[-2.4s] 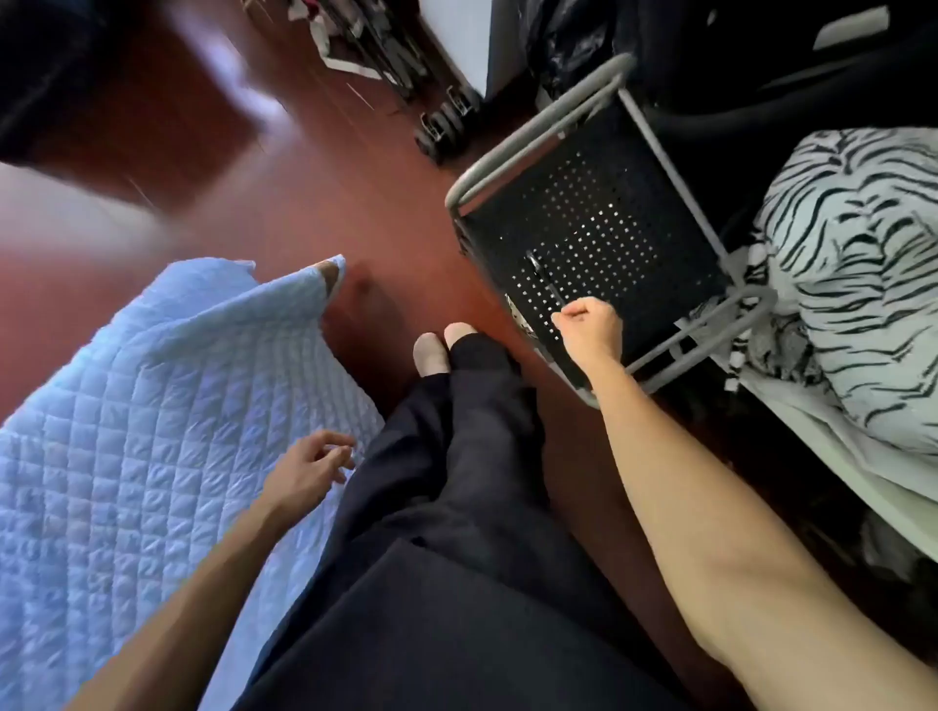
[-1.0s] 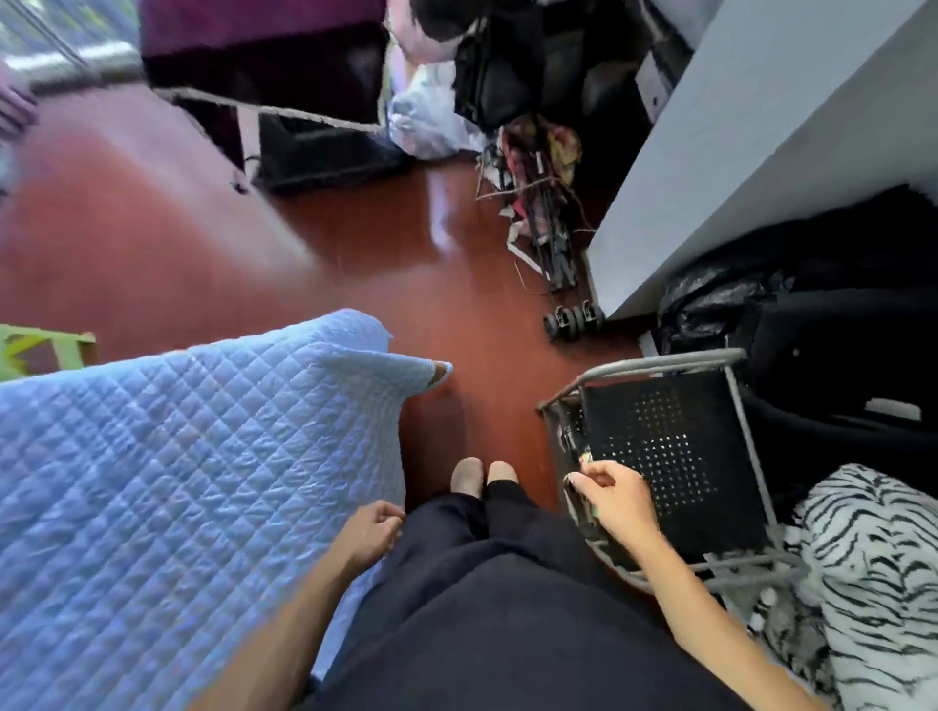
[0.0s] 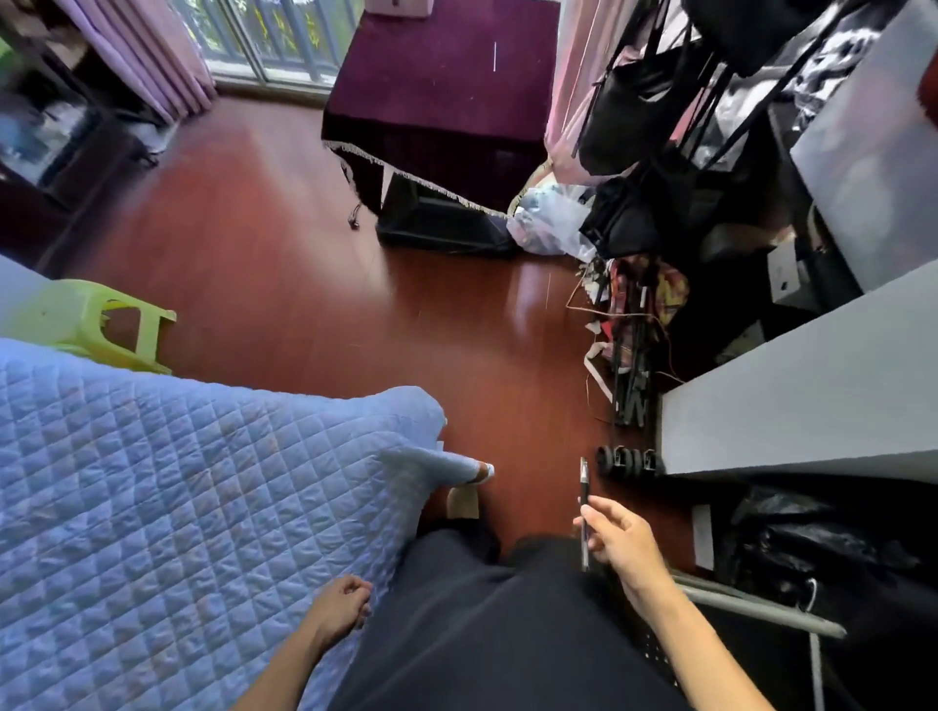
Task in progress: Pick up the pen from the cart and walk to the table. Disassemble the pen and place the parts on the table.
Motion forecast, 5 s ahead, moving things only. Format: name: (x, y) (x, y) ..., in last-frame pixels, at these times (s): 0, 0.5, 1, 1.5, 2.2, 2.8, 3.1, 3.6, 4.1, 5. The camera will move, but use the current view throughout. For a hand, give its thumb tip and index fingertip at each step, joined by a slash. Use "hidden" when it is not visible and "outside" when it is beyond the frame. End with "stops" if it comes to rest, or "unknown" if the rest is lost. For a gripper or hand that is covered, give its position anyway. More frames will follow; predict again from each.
pen barrel with black grip: (583, 520) (581, 355) (548, 228) (494, 149) (473, 70) (458, 44) (444, 20) (432, 24) (426, 79) (428, 77)
clear pen cap with clip: (583, 471) (578, 315) (535, 198) (486, 120) (470, 46) (465, 22) outside (436, 13) (431, 69) (432, 76)
left hand: (349, 602)/(360, 614) (426, 364)/(437, 367) (407, 346)/(418, 346) (367, 224)/(378, 223) (346, 126)/(355, 127) (347, 64)/(354, 65) (393, 6)/(400, 14) (435, 13)/(439, 17) (431, 71)/(436, 76) (428, 78)/(434, 81)
right hand: (584, 516)/(582, 506) (581, 349)/(576, 347) (547, 223)/(543, 224) (493, 147)/(489, 144) (472, 65)/(469, 64) (459, 38)/(459, 41) (444, 14)/(444, 15) (430, 31)/(433, 24) (440, 77)/(436, 74) (434, 79)/(431, 82)

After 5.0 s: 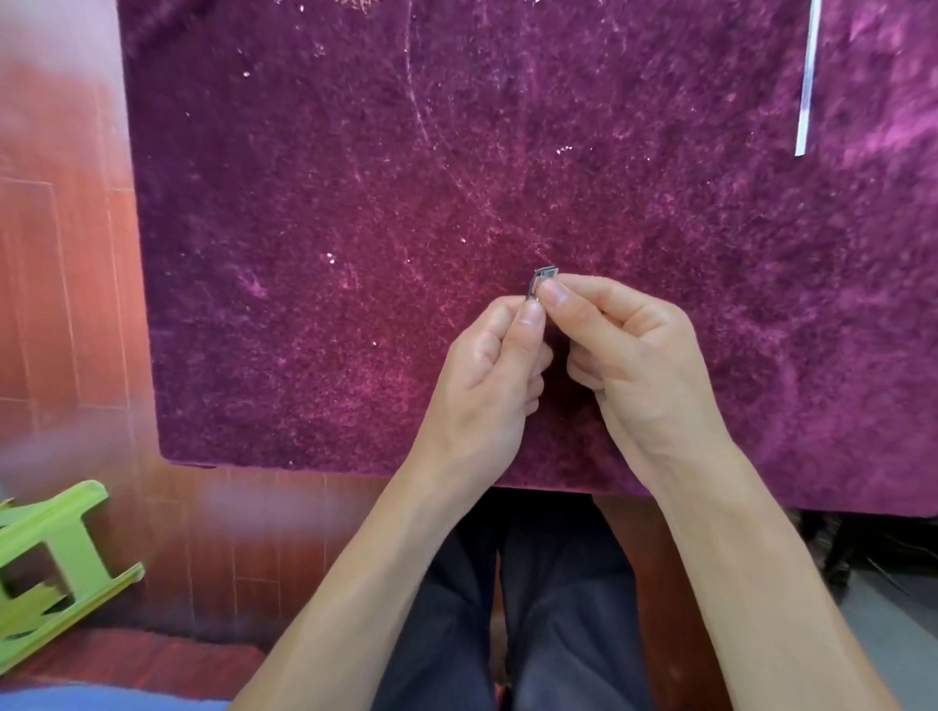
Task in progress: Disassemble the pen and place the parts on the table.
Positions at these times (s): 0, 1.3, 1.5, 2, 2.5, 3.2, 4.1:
pen barrel with black grip: (529, 302) (505, 240) (490, 236) (466, 221) (461, 232) (504, 233) (586, 280)
clear pen cap with clip: (541, 281) (516, 213) (517, 144) (476, 75) (479, 83) (488, 75) (488, 75)
small metal pen tip cone: hidden hidden (490, 217) (466, 202) (462, 215) (507, 213) (590, 264)
left hand: (531, 305)/(563, 336) (511, 242)/(550, 256) (493, 233)/(507, 252) (465, 219)/(490, 233) (463, 233)/(487, 242) (505, 233)/(531, 245) (576, 278)/(605, 325)
right hand: (553, 295)/(537, 298) (531, 223)/(525, 220) (539, 134)/(526, 144) (486, 45)/(476, 62) (483, 41)/(488, 29) (562, 193)/(544, 193) (606, 255)/(586, 260)

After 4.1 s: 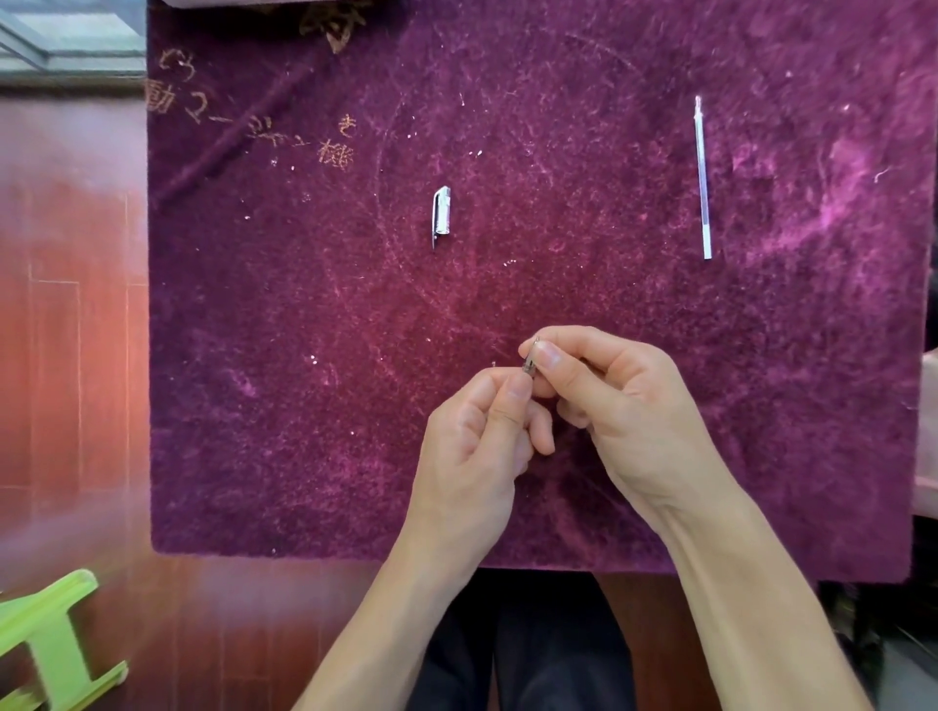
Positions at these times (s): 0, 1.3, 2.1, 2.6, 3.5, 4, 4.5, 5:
pen barrel with black grip: (526, 378) (499, 396) (514, 391) (513, 396) (514, 405) (464, 377) (429, 343) (432, 336)
small metal pen tip cone: (529, 364) (504, 360) (519, 359) (517, 366) (520, 361) (481, 262) (475, 236) (469, 214)
thin ink cartridge: hidden hidden hidden hidden hidden (474, 338) (438, 303) (441, 294)
left hand: (516, 378)/(547, 415) (486, 379)/(535, 394) (498, 373)/(544, 391) (497, 374)/(542, 408) (499, 385)/(549, 395) (452, 363)/(501, 371) (417, 326)/(466, 332) (418, 316)/(467, 322)
right hand: (543, 355)/(526, 360) (515, 344)/(499, 352) (532, 348)/(510, 353) (524, 353)/(512, 360) (535, 345)/(523, 350) (496, 261)/(489, 255) (478, 212)/(470, 207) (479, 223)/(470, 198)

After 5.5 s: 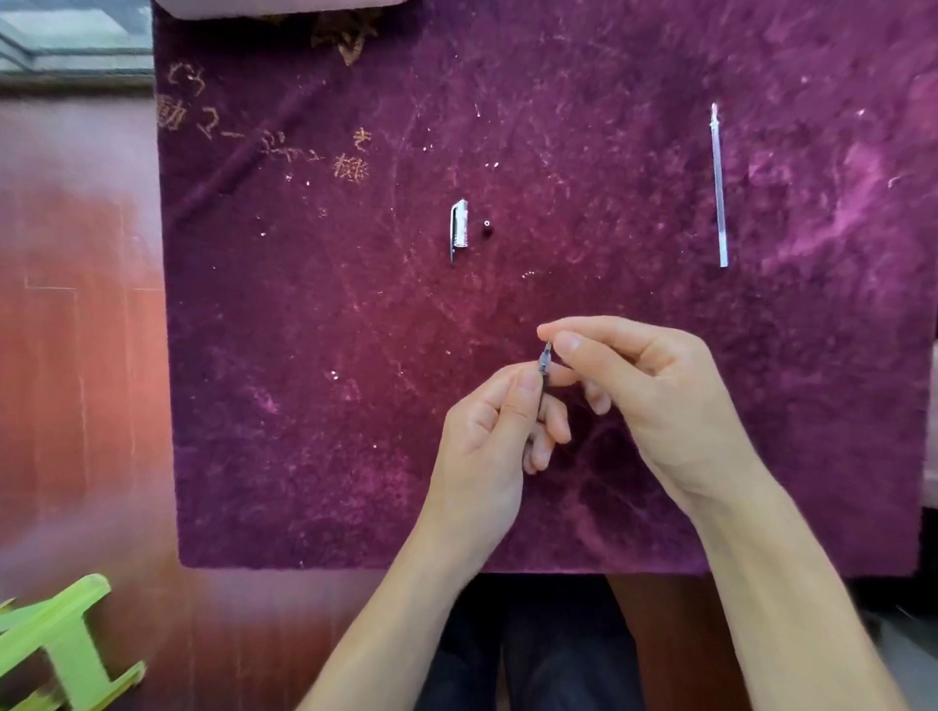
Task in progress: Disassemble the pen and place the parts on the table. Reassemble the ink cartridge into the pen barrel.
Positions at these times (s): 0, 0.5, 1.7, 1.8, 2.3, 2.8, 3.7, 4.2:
pen barrel with black grip: (539, 393) (582, 423) (580, 349) (584, 337) (587, 315) (589, 316) (585, 323) (580, 342)
thin ink cartridge: (547, 352) (588, 385) (688, 184) (693, 179) (678, 193) stops
thin ink cartridge: (718, 185) (718, 185) (718, 185) (718, 185) (718, 185) (718, 185) (728, 189) (756, 173)
left hand: (526, 367)/(576, 388) (573, 394)/(615, 428) (573, 326)/(621, 338) (577, 314)/(625, 327) (578, 292)/(625, 305) (580, 294)/(626, 307) (577, 304)/(619, 317) (572, 321)/(617, 333)
right hand: (568, 341)/(545, 335) (599, 379)/(586, 373) (712, 103)/(701, 115) (707, 101)/(697, 111) (675, 116)/(672, 127) (702, 88)/(700, 105) (713, 106)/(719, 123) (786, 57)/(773, 102)

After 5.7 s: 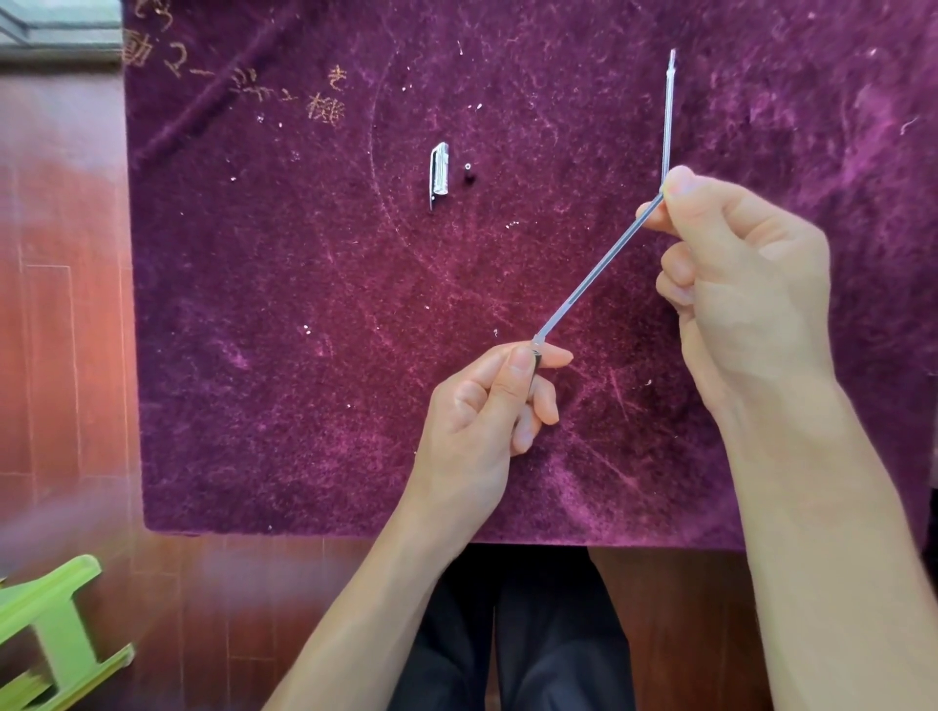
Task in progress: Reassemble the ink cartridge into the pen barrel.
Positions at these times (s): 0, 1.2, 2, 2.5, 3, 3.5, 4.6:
pen barrel with black grip: (535, 364) (510, 358) (491, 335) (470, 305) (456, 301) (472, 311) (517, 359)
small metal pen tip cone: (469, 171) (469, 171) (469, 171) (469, 171) (469, 171) (498, 200) (525, 293)
thin ink cartridge: (604, 261) (521, 284) (496, 278) (471, 251) (458, 247) (472, 254) hidden
left hand: (519, 351)/(567, 360) (494, 335)/(543, 341) (474, 303)/(525, 315) (454, 279)/(504, 283) (441, 276)/(492, 277) (455, 282)/(506, 286) (502, 325)/(551, 336)
right hand: (675, 181)/(649, 215) (548, 238)/(538, 247) (512, 280)/(500, 280) (503, 182)/(497, 165) (473, 168)/(471, 148) (511, 195)/(500, 199) (542, 299)/(524, 286)

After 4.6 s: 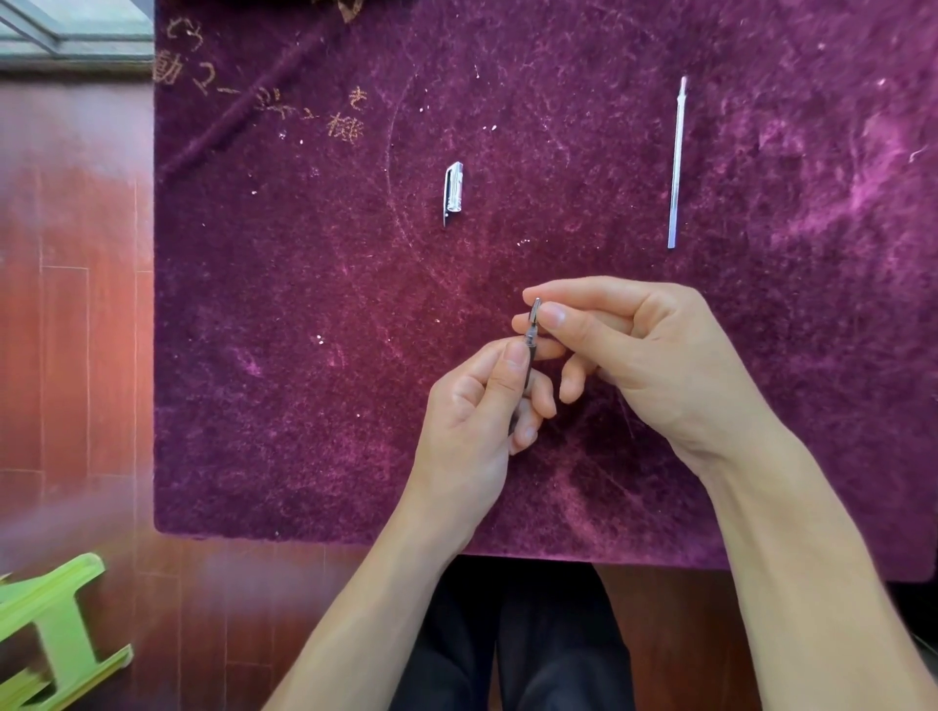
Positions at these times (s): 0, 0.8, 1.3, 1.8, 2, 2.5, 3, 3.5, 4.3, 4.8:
pen barrel with black grip: (526, 375) (522, 391) (513, 388) (506, 384) (505, 383) (506, 377) (495, 337) (423, 369) (445, 331) (522, 341)
clear pen cap with clip: (453, 189) (453, 189) (453, 189) (453, 189) (453, 189) (453, 189) (453, 189) (453, 189) (471, 207) (555, 268)
small metal pen tip cone: (535, 311) (532, 328) (521, 331) (515, 327) (513, 333) (510, 332) (497, 321) (423, 300) (452, 284) (540, 304)
left hand: (512, 342)/(559, 353) (511, 348)/(557, 373) (505, 344)/(549, 381) (500, 340)/(544, 378) (498, 342)/(538, 397) (495, 336)/(538, 385) (484, 328)/(519, 373) (426, 348)/(450, 320) (433, 335)/(459, 318) (506, 346)/(531, 330)
right hand: (551, 317)/(534, 304) (542, 337)/(523, 344) (535, 327)/(506, 337) (532, 323)/(501, 310) (515, 329)/(498, 331) (519, 322)/(497, 326) (496, 303)/(494, 320) (466, 184)/(459, 146) (483, 191)/(489, 181) (581, 250)/(579, 236)

